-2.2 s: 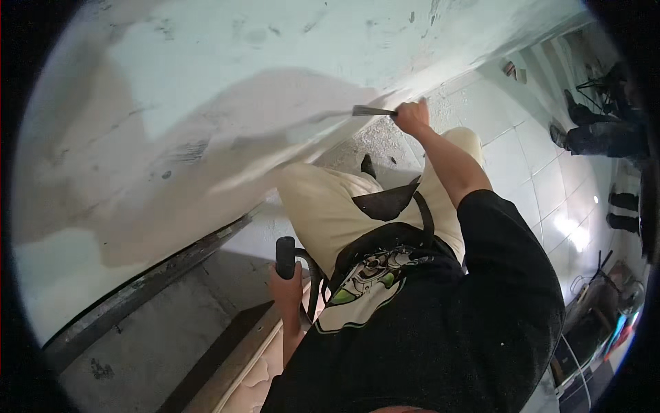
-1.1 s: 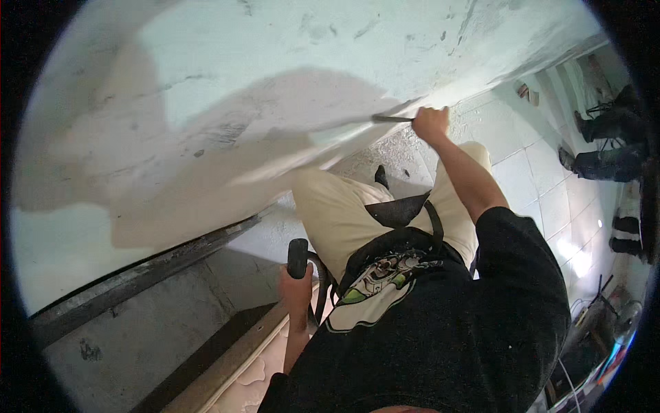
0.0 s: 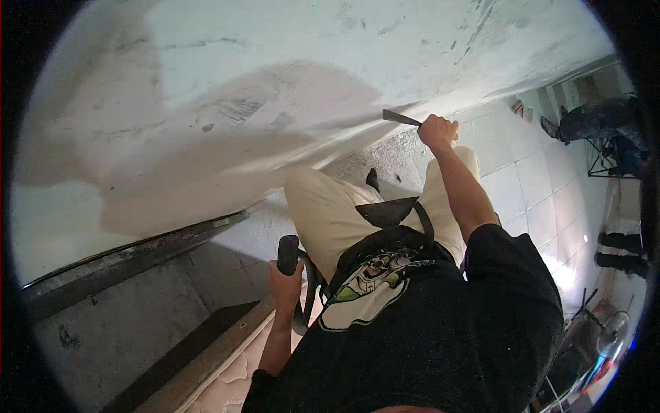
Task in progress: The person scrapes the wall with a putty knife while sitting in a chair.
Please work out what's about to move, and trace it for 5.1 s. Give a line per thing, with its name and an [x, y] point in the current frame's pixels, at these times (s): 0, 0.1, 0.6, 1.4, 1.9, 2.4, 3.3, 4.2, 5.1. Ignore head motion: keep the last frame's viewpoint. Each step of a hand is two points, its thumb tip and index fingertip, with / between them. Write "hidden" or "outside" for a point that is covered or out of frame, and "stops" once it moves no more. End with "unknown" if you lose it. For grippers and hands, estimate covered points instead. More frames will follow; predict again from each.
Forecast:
putty knife with yellow handle: [410, 122] [413, 123] [413, 122] [393, 125] [388, 120] [388, 125] [386, 123] [383, 119] [384, 115]
right hand: [432, 128]/[435, 129] [433, 129]/[437, 130] [426, 130]/[431, 129] [410, 141]/[409, 130] [408, 133]/[403, 127] [400, 138]/[390, 129] [398, 116]/[401, 129] [394, 117]/[402, 132] [396, 104]/[402, 122]

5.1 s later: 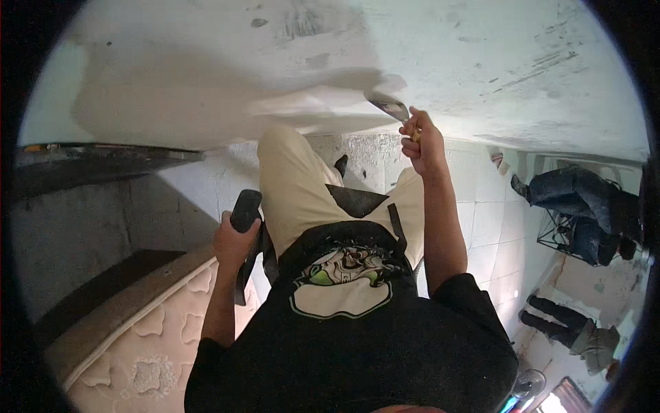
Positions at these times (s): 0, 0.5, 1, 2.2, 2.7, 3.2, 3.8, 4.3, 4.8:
putty knife with yellow handle: [400, 114] [396, 123] [387, 121] [380, 115] [378, 116] [368, 118] [358, 120] [369, 123] [360, 120]
right hand: [416, 109]/[413, 126] [409, 123]/[407, 134] [400, 125]/[400, 137] [398, 115]/[396, 134] [393, 115]/[394, 134] [378, 118]/[378, 133] [370, 118]/[367, 136] [373, 126]/[374, 132] [363, 133]/[367, 137]

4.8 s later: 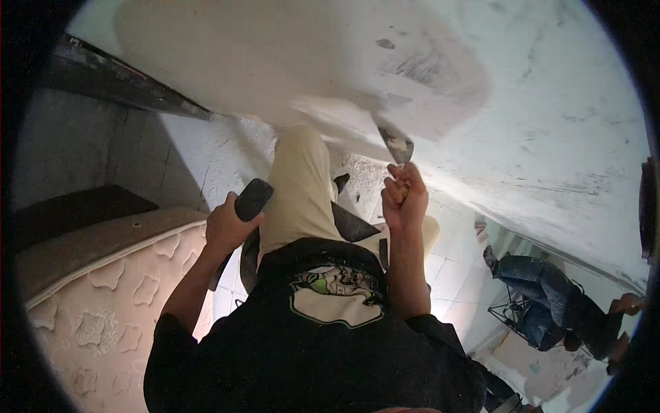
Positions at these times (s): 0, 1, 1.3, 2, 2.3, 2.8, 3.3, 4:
putty knife with yellow handle: [400, 154] [396, 158] [388, 152] [385, 155] [384, 150] stops
right hand: [398, 167]/[400, 172] [393, 169]/[394, 177] [390, 163]/[390, 171] [384, 168]/[385, 178] [385, 163]/[387, 169] [384, 161]/[385, 173] [386, 154]/[386, 164] [384, 156]/[384, 166]

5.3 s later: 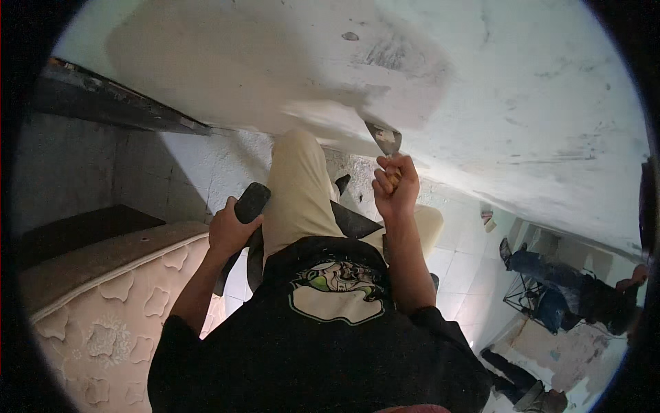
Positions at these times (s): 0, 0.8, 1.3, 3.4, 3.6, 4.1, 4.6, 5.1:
putty knife with yellow handle: [389, 148] [397, 191] [374, 178] [370, 135] [370, 135] [373, 137] [371, 140] [398, 153]
right hand: [392, 155]/[394, 166] [386, 198]/[382, 200] [352, 211]/[364, 204] [360, 166]/[363, 155] [365, 169]/[369, 156] [365, 170]/[367, 159] [359, 168]/[365, 160] [384, 187]/[392, 178]

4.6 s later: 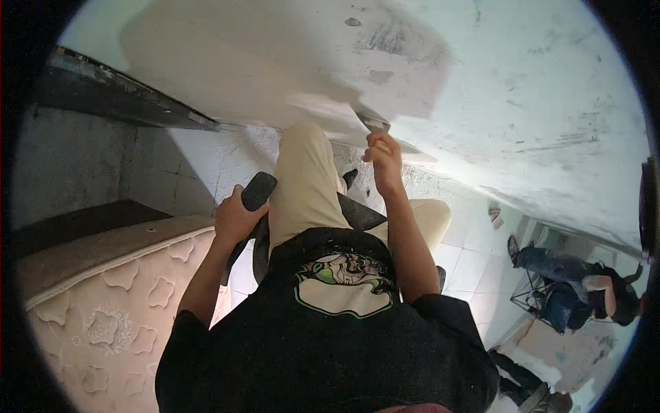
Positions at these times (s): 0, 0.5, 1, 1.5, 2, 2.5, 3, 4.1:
putty knife with yellow handle: [376, 129] [404, 141] [393, 137] [394, 143] [391, 137] [394, 136] [387, 134] [408, 145]
right hand: [365, 157]/[371, 149] [390, 175]/[398, 166] [381, 178]/[389, 166] [385, 175]/[392, 165] [376, 170]/[385, 163] [381, 166]/[389, 159] [373, 160]/[380, 158] [405, 177]/[406, 166]

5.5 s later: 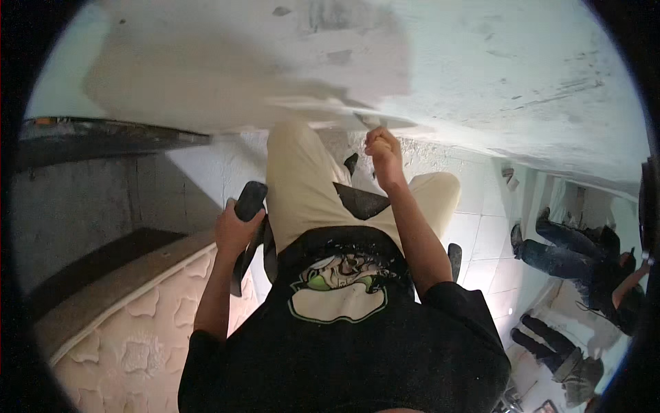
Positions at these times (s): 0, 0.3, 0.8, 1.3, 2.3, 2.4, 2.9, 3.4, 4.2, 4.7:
putty knife with yellow handle: [373, 127] [367, 116] [372, 115] [364, 113] [406, 125] [411, 123] [404, 118] [371, 193] [414, 197] [405, 183]
left hand: [262, 212]/[241, 208] [262, 207]/[240, 204] [262, 210]/[240, 207] [263, 210]/[241, 207] [261, 210]/[239, 207] [260, 209]/[238, 206] [258, 208]/[237, 206] [256, 201]/[235, 195] [283, 186]/[261, 174] [288, 186]/[266, 176]
right hand: [368, 145]/[370, 140] [362, 154]/[367, 144] [359, 148]/[364, 139] [350, 143]/[356, 138] [403, 170]/[406, 154] [406, 173]/[408, 156] [403, 160]/[407, 148] [363, 188]/[363, 189] [405, 189]/[400, 188] [416, 189]/[408, 179]

